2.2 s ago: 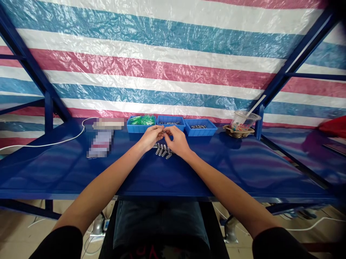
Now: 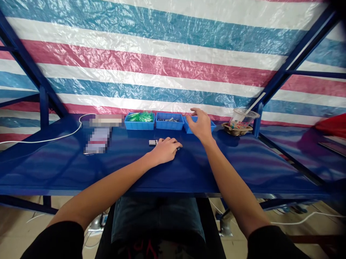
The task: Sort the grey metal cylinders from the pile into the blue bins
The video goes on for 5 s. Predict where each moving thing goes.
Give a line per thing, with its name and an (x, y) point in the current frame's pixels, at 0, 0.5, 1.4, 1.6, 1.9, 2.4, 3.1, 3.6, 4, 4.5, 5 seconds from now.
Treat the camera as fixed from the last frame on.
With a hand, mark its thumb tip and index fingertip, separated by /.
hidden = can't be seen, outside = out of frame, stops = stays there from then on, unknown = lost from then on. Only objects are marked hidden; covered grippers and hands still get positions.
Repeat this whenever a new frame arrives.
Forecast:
grey metal cylinder: hidden (169, 133) (168, 128) (168, 127) (168, 126) (191, 105) hidden hidden hidden hidden hidden
grey metal cylinder: (172, 149) (172, 149) (172, 149) (172, 149) (172, 149) (169, 140) (165, 128) (165, 128) (166, 125) (204, 113) hidden
left hand: (177, 150)/(183, 149) (170, 132)/(168, 138) (166, 126)/(165, 135) (168, 128)/(169, 128) (167, 126)/(166, 132) (177, 151)/(176, 150) (165, 123)/(166, 128) (164, 123)/(165, 130) (165, 124)/(165, 124) (170, 144)/(171, 141) (166, 139)/(167, 141)
right hand: (188, 115)/(190, 110) (172, 135)/(167, 130) (169, 131)/(168, 128) (170, 129)/(168, 130) (170, 128)/(168, 126) (193, 108)/(195, 104) (167, 130)/(165, 128) (166, 132)/(165, 127) (166, 128)/(166, 126) (199, 115)/(196, 108) (166, 135)/(164, 130)

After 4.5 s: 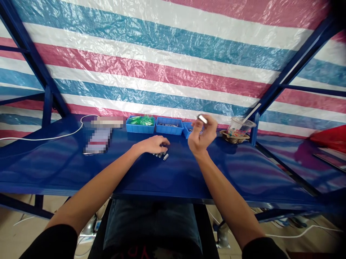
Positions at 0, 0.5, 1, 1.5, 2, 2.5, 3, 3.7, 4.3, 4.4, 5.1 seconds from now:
grey metal cylinder: hidden hidden hidden (165, 142) (167, 136) (167, 132) (212, 109) hidden hidden hidden hidden
grey metal cylinder: (166, 157) (166, 157) (166, 157) (166, 157) (166, 157) (166, 157) (166, 145) (165, 133) (165, 133) (165, 134) (168, 137)
left hand: (169, 147)/(170, 144) (165, 142)/(166, 144) (161, 140)/(164, 143) (163, 143)/(167, 142) (166, 135)/(165, 140) (166, 133)/(166, 134) (170, 153)/(171, 154) (166, 127)/(164, 133) (166, 127)/(163, 136) (166, 127)/(163, 137) (167, 135)/(169, 136)
right hand: (197, 120)/(195, 113) (165, 138)/(164, 134) (164, 149)/(165, 146) (169, 144)/(167, 142) (167, 137)/(166, 136) (167, 134)/(166, 133) (211, 111)/(206, 107) (167, 134)/(165, 132) (166, 138)/(164, 133) (166, 138)/(165, 135) (168, 139)/(169, 139)

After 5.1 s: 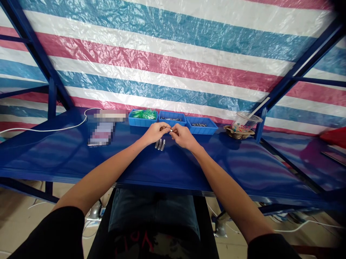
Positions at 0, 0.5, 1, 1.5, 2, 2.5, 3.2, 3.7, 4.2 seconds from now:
grey metal cylinder: (170, 130) (167, 130) (170, 127) (209, 101) hidden hidden hidden hidden hidden
grey metal cylinder: hidden hidden hidden hidden (166, 137) (167, 133) (169, 131) stops
left hand: (170, 129)/(171, 130) (168, 124)/(164, 134) (169, 126)/(169, 131) (167, 136)/(167, 139) (165, 137)/(165, 139) (166, 134)/(168, 133) (167, 129)/(168, 132) (168, 129)/(169, 133) (166, 125)/(165, 134)
right hand: (170, 133)/(172, 133) (169, 133)/(167, 131) (170, 129)/(169, 127) (206, 105)/(209, 103) (168, 137)/(168, 135) (169, 133)/(168, 135) (171, 127)/(170, 136) (170, 126)/(170, 136) (169, 132)/(167, 129)

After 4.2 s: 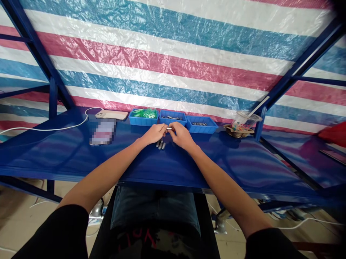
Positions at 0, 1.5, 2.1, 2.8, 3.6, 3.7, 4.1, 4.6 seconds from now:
grey metal cylinder: hidden (162, 137) (167, 129) (168, 126) (188, 116) (201, 113) hidden hidden
left hand: (167, 124)/(166, 133) (164, 141)/(166, 141) (166, 124)/(166, 133) (167, 124)/(166, 132) (166, 128)/(169, 131) (163, 136)/(168, 135) (164, 134)/(166, 133) (157, 130)/(164, 129)
right hand: (170, 131)/(167, 129) (171, 130)/(171, 127) (168, 130)/(167, 130) (170, 129)/(168, 127) (186, 118)/(185, 112) (198, 114)/(196, 107) (174, 126)/(175, 122) (160, 140)/(158, 136)

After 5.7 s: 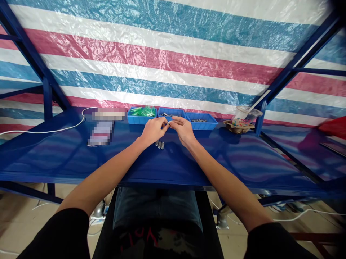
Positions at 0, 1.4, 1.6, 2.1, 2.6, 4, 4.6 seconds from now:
left hand: (169, 126)/(167, 126) (165, 118)/(165, 127) (168, 122)/(169, 123) (168, 120)/(168, 129) (167, 120)/(166, 127) (164, 122)/(164, 122) (166, 125)/(166, 126)
right hand: (169, 122)/(171, 119) (166, 126)/(164, 123) (171, 121)/(170, 119) (171, 121)/(169, 120) (172, 119)/(170, 123) (164, 127)/(164, 129) (167, 126)/(166, 133)

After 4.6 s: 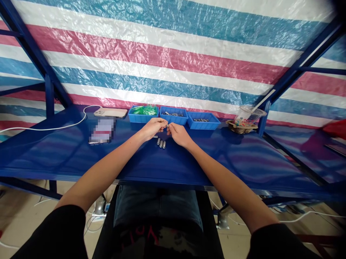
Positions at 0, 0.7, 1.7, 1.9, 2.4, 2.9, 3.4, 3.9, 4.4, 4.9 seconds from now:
grey metal cylinder: (168, 125) (170, 122) (172, 122) (172, 123) (174, 122) (198, 97) hidden hidden hidden hidden
grey metal cylinder: (155, 137) (155, 137) (155, 137) (155, 137) (155, 137) (155, 137) (165, 129) (170, 122) stops
left hand: (168, 124)/(168, 125) (169, 120)/(171, 122) (171, 121)/(174, 124) (171, 120)/(175, 123) (170, 121)/(178, 120) (161, 131)/(163, 127) (165, 133)/(166, 131) (169, 120)/(170, 117) (167, 120)/(168, 120) (167, 120)/(167, 121)
right hand: (169, 125)/(167, 132) (172, 122)/(169, 127) (172, 118)/(171, 128) (174, 115)/(172, 127) (175, 115)/(175, 128) (198, 101)/(196, 100) (166, 127)/(166, 129) (174, 118)/(174, 122) (171, 122)/(170, 128) (171, 123)/(170, 131)

